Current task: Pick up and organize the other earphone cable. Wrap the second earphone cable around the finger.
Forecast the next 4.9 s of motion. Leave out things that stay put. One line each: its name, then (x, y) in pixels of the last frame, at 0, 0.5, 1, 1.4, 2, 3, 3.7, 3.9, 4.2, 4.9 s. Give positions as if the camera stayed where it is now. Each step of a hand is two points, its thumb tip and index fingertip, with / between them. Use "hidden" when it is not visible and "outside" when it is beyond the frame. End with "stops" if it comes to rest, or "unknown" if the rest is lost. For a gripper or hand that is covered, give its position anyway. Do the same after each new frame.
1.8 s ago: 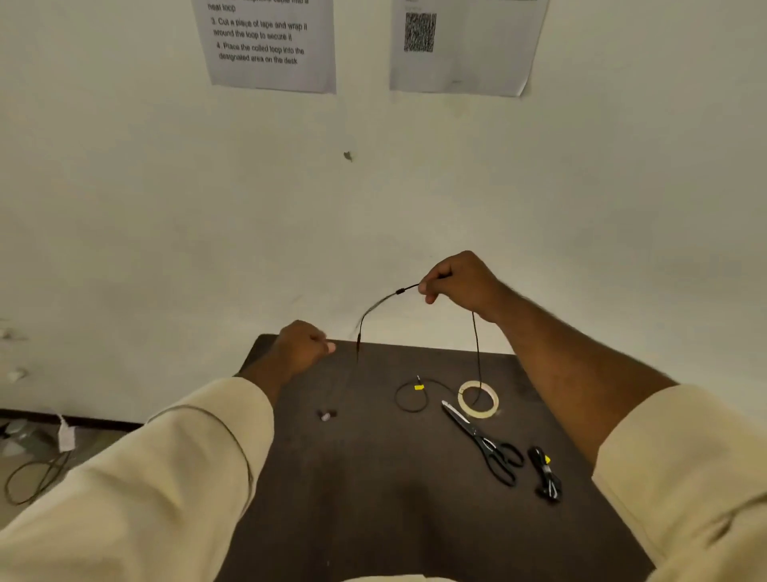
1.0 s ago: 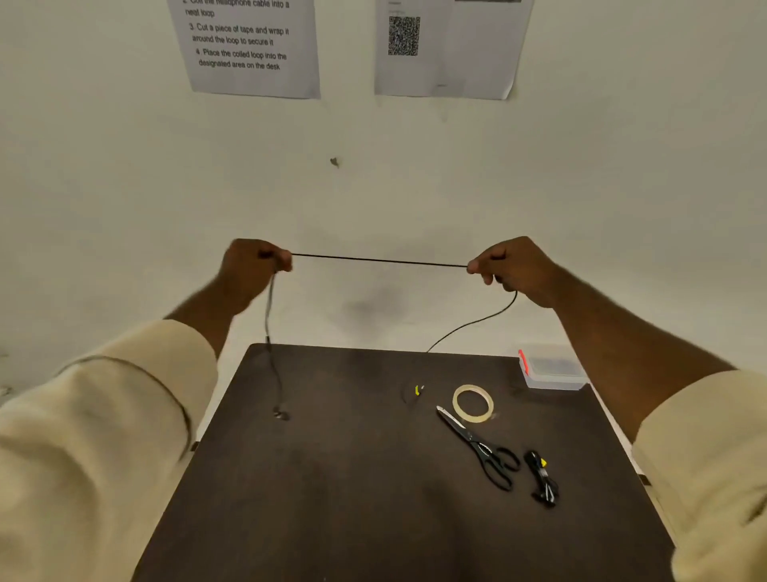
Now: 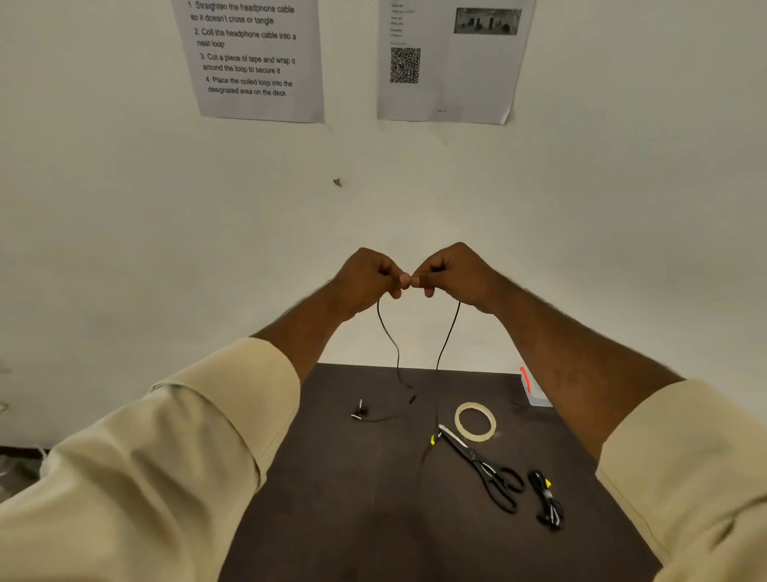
black earphone cable with yellow tag: (395, 286) (314, 254) (319, 277) (395, 342) (297, 316) (380, 351) (383, 367) (375, 343) (426, 314) (423, 309)
left hand: (408, 279)/(404, 286) (294, 254)/(301, 259) (316, 266)/(316, 263) (427, 260)/(423, 273) (305, 218)/(308, 221) (426, 242)/(431, 250) (415, 265)/(426, 272) (418, 283)/(427, 293) (422, 319)/(418, 322) (416, 274)/(418, 275)
right hand: (410, 279)/(413, 286) (462, 263)/(465, 268) (465, 253)/(467, 257) (423, 254)/(432, 265) (480, 254)/(474, 262) (432, 285)/(426, 288) (425, 243)/(410, 208) (434, 225)/(427, 187) (429, 278)/(413, 262) (411, 325)/(389, 315)

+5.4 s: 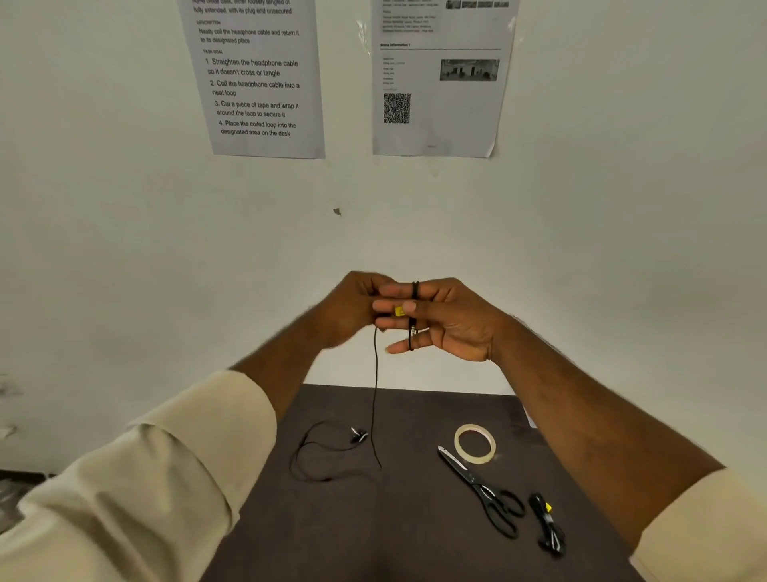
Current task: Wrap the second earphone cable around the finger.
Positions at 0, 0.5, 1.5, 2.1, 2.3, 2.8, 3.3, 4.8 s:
black earphone cable with yellow tag: (413, 314) (435, 305) (432, 333) (430, 311) (423, 333) (424, 344) (429, 296) (423, 296)
left hand: (390, 311)/(409, 302) (425, 362)/(429, 370) (418, 291)/(431, 288) (416, 339)/(415, 342) (402, 331)/(396, 332) (412, 299)/(419, 305) (418, 340)/(423, 357) (422, 329)/(432, 336)
right hand: (400, 307)/(379, 293) (428, 288)/(417, 274) (418, 317)/(390, 309) (417, 309)/(402, 304) (412, 343)/(402, 342) (411, 325)/(385, 327) (420, 278)/(408, 263) (421, 273)/(401, 259)

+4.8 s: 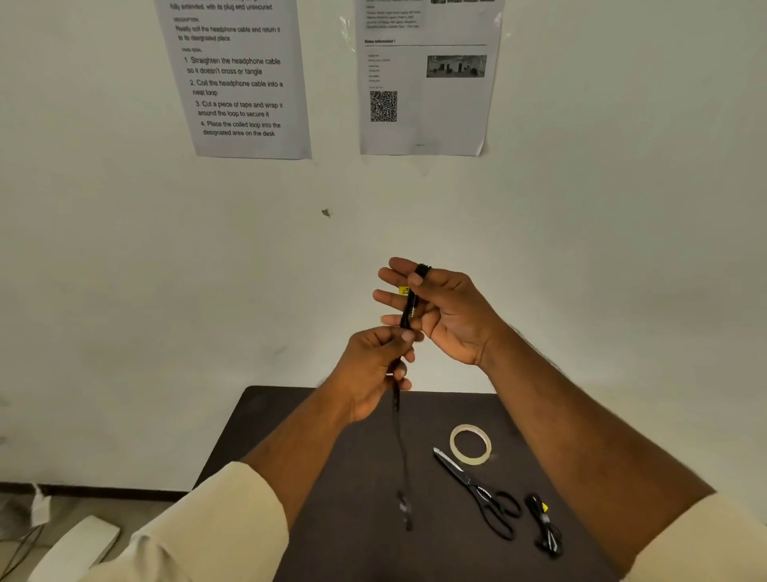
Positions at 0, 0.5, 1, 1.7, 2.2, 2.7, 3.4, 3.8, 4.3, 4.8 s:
black earphone cable with yellow tag: (412, 300) (405, 312) (416, 342) (415, 315) (414, 310) (418, 348) (417, 366) (421, 369) (415, 359) (418, 370)
left hand: (412, 333)/(423, 340) (388, 349)/(388, 351) (393, 323)/(398, 317) (407, 299)/(419, 304) (413, 342)/(419, 347) (403, 343)/(404, 343) (411, 347)/(414, 334) (407, 350)/(420, 343) (404, 335)/(410, 334) (409, 341)/(404, 331)
right hand: (409, 276)/(389, 263) (394, 320)/(381, 318) (399, 327)/(386, 331) (406, 291)/(385, 292) (408, 295)/(398, 288) (402, 326)/(394, 340) (408, 326)/(397, 348) (419, 321)/(414, 340) (412, 339)/(400, 327) (423, 351)/(408, 337)

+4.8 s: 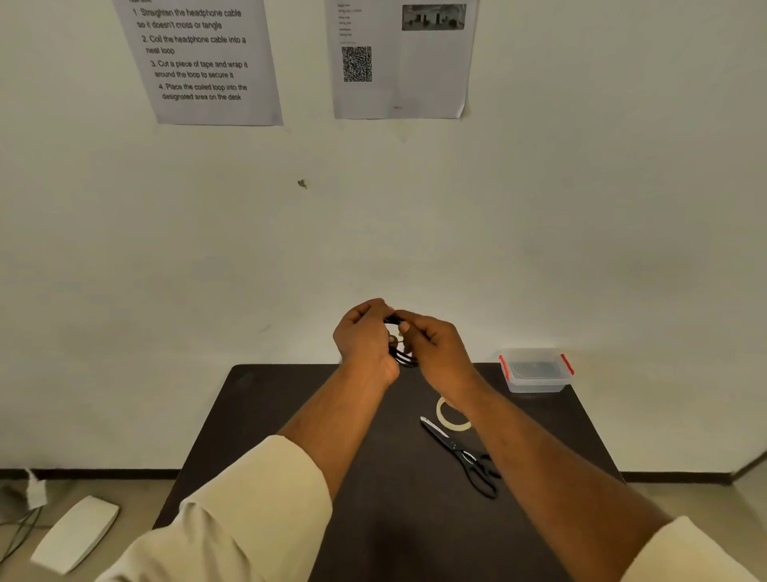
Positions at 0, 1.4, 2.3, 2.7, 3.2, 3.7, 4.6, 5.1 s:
black earphone cable with yellow tag: (399, 342) (391, 321) (382, 331) (377, 342) (380, 304) (390, 315) (434, 374) (458, 443)
left hand: (390, 313)/(384, 303) (380, 288)/(358, 259) (406, 251)/(409, 220) (388, 236)/(393, 221) (380, 237)/(372, 227) (384, 262)/(377, 251) (415, 364)/(423, 361) (458, 436)/(459, 454)
right hand: (404, 323)/(389, 309) (400, 292)/(398, 301) (382, 296)/(359, 296) (373, 299)/(357, 309) (374, 303)/(365, 320) (393, 322)/(390, 339) (426, 373)/(431, 390) (471, 437)/(469, 441)

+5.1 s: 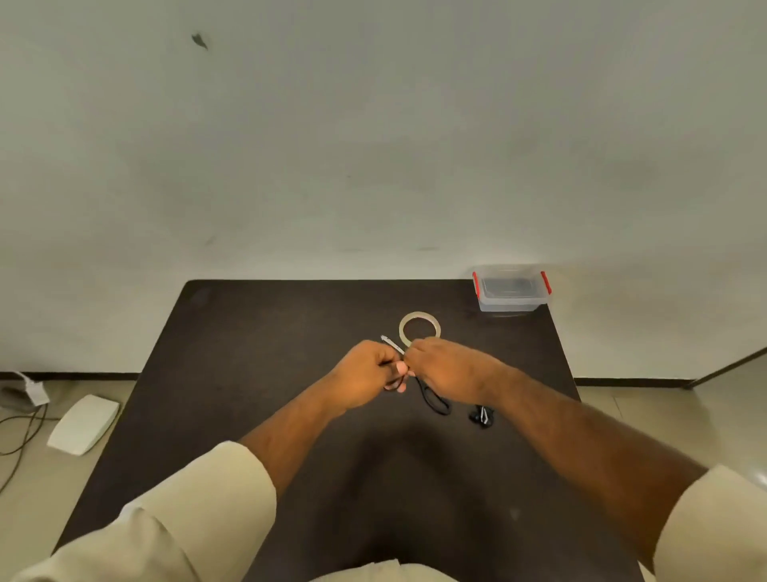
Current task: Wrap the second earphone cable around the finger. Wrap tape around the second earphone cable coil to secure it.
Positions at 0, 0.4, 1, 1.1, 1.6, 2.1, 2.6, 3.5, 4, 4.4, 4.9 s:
black earphone cable with yellow tag: (400, 373) (419, 378) (403, 327) (402, 325) (400, 310) (385, 325) (321, 293) (276, 329) (284, 359) (288, 371) (282, 374)
roll of clear tape: (419, 329) (419, 329) (419, 329) (419, 329) (418, 332) (395, 339) (342, 364) (303, 367) (303, 402) (301, 403) (305, 397)
left hand: (399, 367)/(399, 385) (409, 387)/(419, 395) (392, 334)/(404, 342) (393, 331)/(404, 339) (396, 318)/(409, 320) (376, 333)/(390, 343) (312, 303)/(326, 315) (268, 338)/(281, 351) (281, 354)/(297, 371) (282, 361)/(298, 377) (282, 365)/(295, 380)
right hand: (416, 367)/(414, 370) (425, 380)/(419, 377) (448, 341)/(447, 333) (442, 344)/(442, 338) (436, 333)/(437, 339) (401, 321)/(402, 329) (346, 330)/(347, 336) (273, 348)/(278, 364) (275, 355)/(286, 360) (281, 360)/(285, 361) (287, 367)/(286, 366)

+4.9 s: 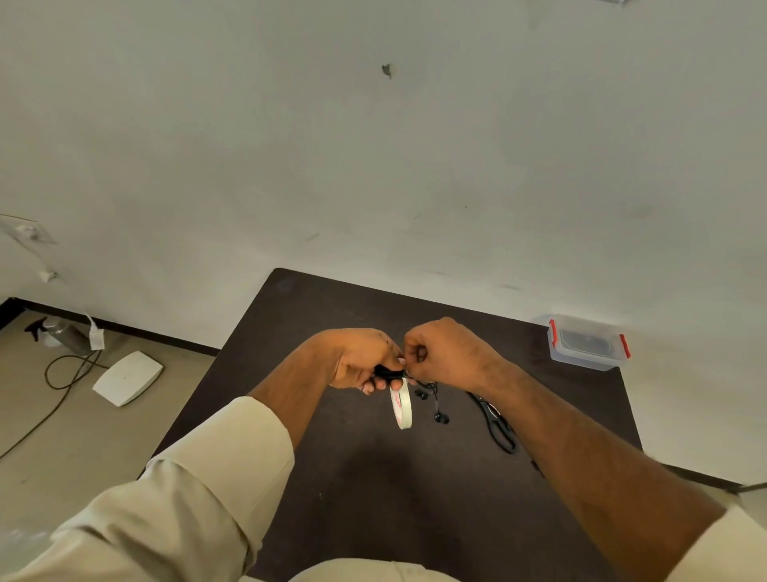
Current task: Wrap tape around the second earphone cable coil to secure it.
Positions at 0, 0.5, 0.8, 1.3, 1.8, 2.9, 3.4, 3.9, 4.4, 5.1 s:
black earphone cable with yellow tag: (401, 374) (424, 380) (428, 373) (427, 361) (427, 349) (438, 309) (442, 313) (436, 312) (435, 321) (433, 314)
roll of clear tape: (401, 402) (403, 396) (414, 405) (415, 391) (417, 379) (432, 344) (433, 361) (421, 368) (421, 395) (413, 383)
left hand: (400, 366)/(409, 383) (416, 376)/(407, 390) (420, 357)/(422, 378) (423, 344)/(423, 370) (419, 340)/(430, 345) (449, 322)/(437, 322) (443, 324)/(440, 313) (438, 325)/(432, 331) (441, 349)/(434, 353) (428, 356)/(436, 344)
right hand: (409, 370)/(410, 368) (413, 375)/(412, 348) (416, 358)/(432, 336) (426, 363)/(427, 356) (435, 360)/(432, 349) (444, 316)/(439, 313) (443, 315)/(453, 308) (441, 319)/(433, 307) (445, 323)/(440, 306) (446, 315)/(442, 300)

